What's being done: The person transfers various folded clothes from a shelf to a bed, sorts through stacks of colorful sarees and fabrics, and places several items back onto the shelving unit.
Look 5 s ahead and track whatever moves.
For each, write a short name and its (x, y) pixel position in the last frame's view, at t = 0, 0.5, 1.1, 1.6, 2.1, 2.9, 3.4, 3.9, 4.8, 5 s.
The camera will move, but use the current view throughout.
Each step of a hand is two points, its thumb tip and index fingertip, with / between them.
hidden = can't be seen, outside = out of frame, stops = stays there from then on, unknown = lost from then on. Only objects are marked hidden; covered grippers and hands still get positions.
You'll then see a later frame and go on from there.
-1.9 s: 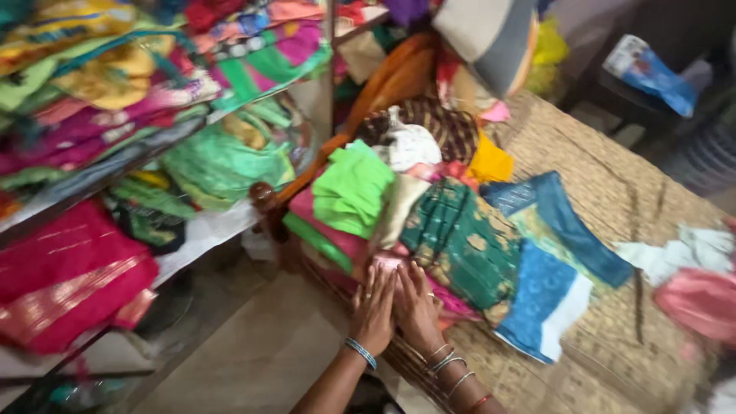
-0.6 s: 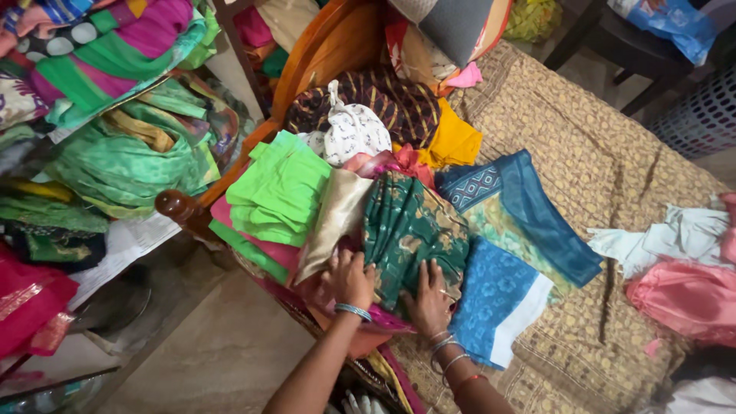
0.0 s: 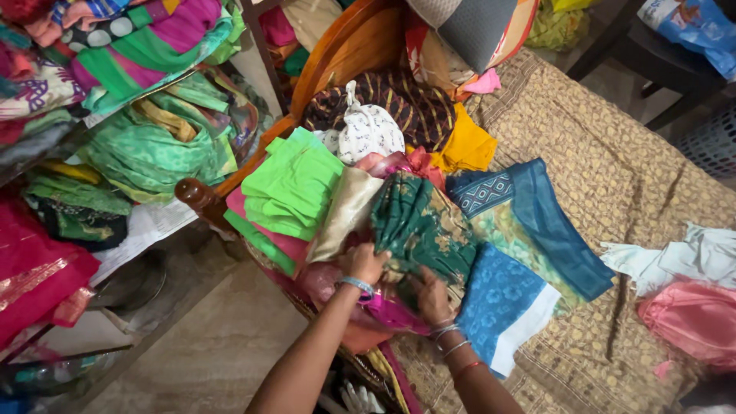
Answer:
dark green saree with gold flowers: (423, 230) (429, 231) (406, 240) (407, 249) (381, 278) (218, 352) outside outside outside outside
left hand: (388, 254)/(374, 255) (403, 262)/(388, 248) (380, 272)/(378, 272) (383, 267)/(383, 260) (366, 294)/(370, 277) (119, 394)/(199, 353) outside outside outside outside
right hand: (407, 276)/(409, 265) (437, 266)/(436, 260) (393, 290)/(392, 285) (444, 295)/(443, 290) (419, 286)/(398, 279) (271, 328)/(261, 310) outside/(104, 412) outside outside outside

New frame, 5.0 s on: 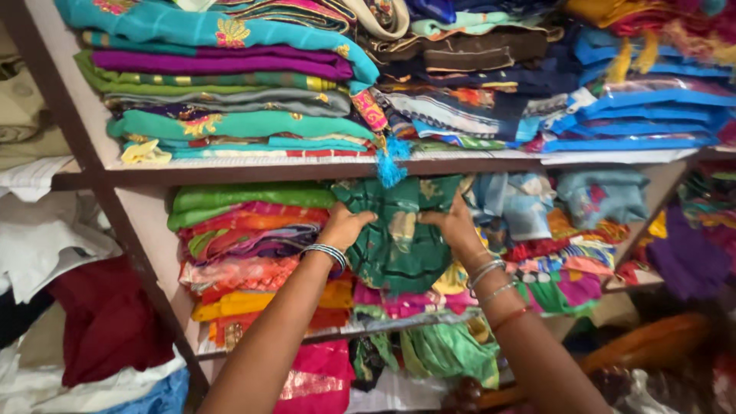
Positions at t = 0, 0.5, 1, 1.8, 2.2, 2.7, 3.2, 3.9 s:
dark green saree with gold flowers: (398, 230) (397, 224) (391, 219) (389, 194) (385, 172) (390, 184) (381, 206) hidden
left hand: (375, 217)/(376, 202) (378, 220)/(343, 187) (391, 257)/(383, 212) (388, 178)/(371, 176) (378, 160)/(370, 163) (379, 189)/(370, 170) (419, 290)/(422, 250) outside
right hand: (421, 219)/(427, 188) (410, 178)/(407, 168) (419, 204)/(421, 176) unknown

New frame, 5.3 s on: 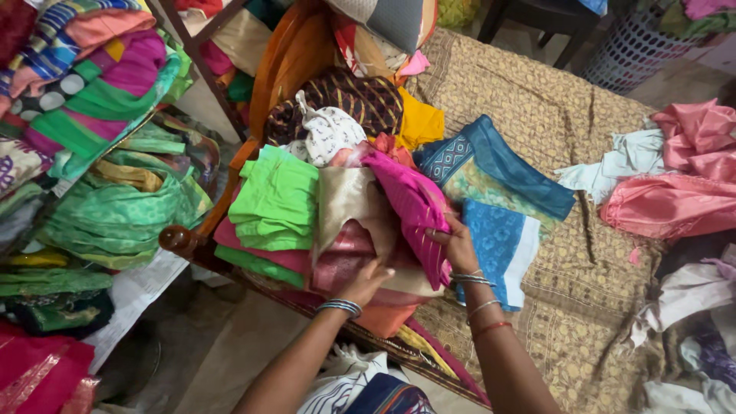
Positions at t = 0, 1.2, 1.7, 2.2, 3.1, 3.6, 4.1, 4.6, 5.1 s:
magenta saree with gold motifs: (416, 213) (382, 224) (392, 228) (385, 233) (346, 241) (301, 257) (172, 296) (69, 395) outside
left hand: (391, 271)/(383, 254) (350, 251)/(347, 249) (375, 249)/(367, 239) (374, 271)/(370, 261) (271, 236)/(305, 213) (261, 285)/(262, 252) (142, 353)/(134, 306) outside outside
right hand: (430, 234)/(429, 217) (407, 245)/(421, 233) (440, 248)/(413, 247) (415, 240)/(408, 235) (389, 234)/(367, 197) (340, 255)/(317, 207) (204, 301)/(183, 238) (133, 383)/(139, 291) outside/(80, 356)

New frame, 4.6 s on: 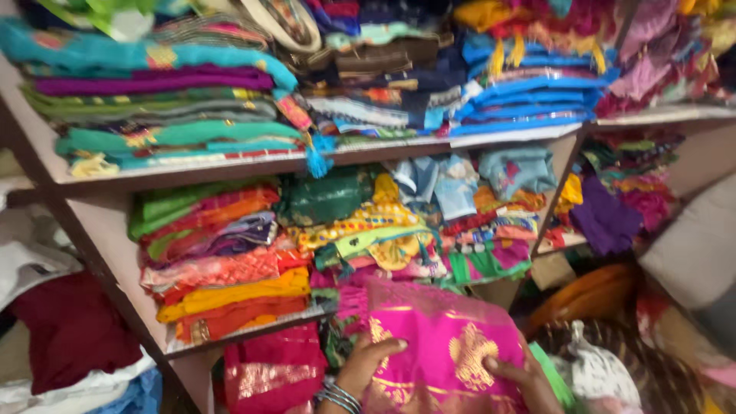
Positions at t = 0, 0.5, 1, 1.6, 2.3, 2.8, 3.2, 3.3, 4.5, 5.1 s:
magenta saree with gold motifs: (437, 345) (418, 371) (423, 338) (482, 107) outside outside outside outside outside outside
left hand: (400, 344)/(405, 336) (383, 353)/(387, 342) (392, 319)/(386, 328) (423, 166)/(422, 115) outside outside outside outside outside (372, 31)/outside
right hand: (489, 361)/(493, 322) (464, 371)/(471, 330) (465, 349)/(484, 302) (499, 170)/(579, 110) outside outside outside outside outside (415, 46)/outside

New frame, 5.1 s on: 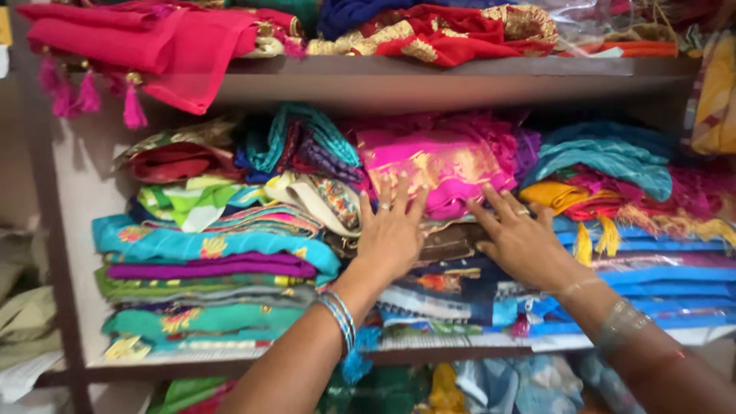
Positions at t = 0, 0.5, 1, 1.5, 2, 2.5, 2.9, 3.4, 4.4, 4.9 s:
magenta saree with gold motifs: (435, 164) (441, 180) hidden hidden hidden hidden hidden hidden hidden hidden
left hand: (429, 237)/(424, 186) outside outside unknown
right hand: (480, 248)/(473, 202) outside outside unknown

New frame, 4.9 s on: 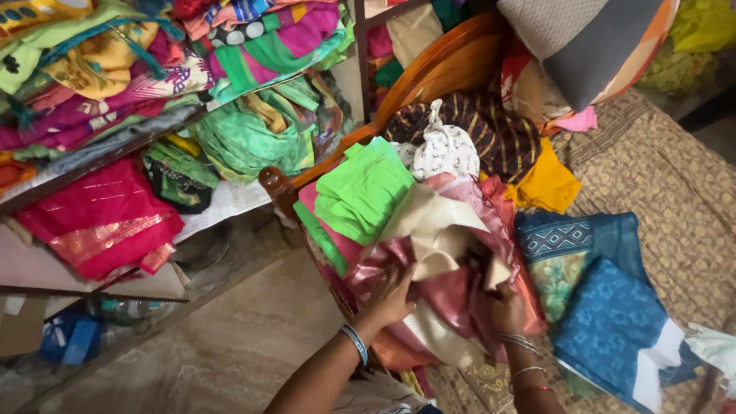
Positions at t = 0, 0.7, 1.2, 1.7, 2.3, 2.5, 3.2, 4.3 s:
cream and maroon satin saree: (431, 270) (417, 249) (428, 253) (418, 247) (439, 261) (474, 273) (449, 267) (404, 270)
left hand: (414, 306)/(412, 256) (405, 298)/(402, 262) (438, 281)/(433, 253) (405, 260)/(400, 238) (411, 286)/(408, 273) (436, 307)/(427, 297) (372, 279)/(367, 272) (259, 263)/(262, 257)
right hand: (481, 288)/(479, 279) (404, 283)/(402, 267) (447, 284)/(492, 249) (402, 302)/(425, 267) (433, 316)/(459, 284) (450, 333)/(473, 307) (420, 305)/(441, 274) (304, 253)/(320, 219)

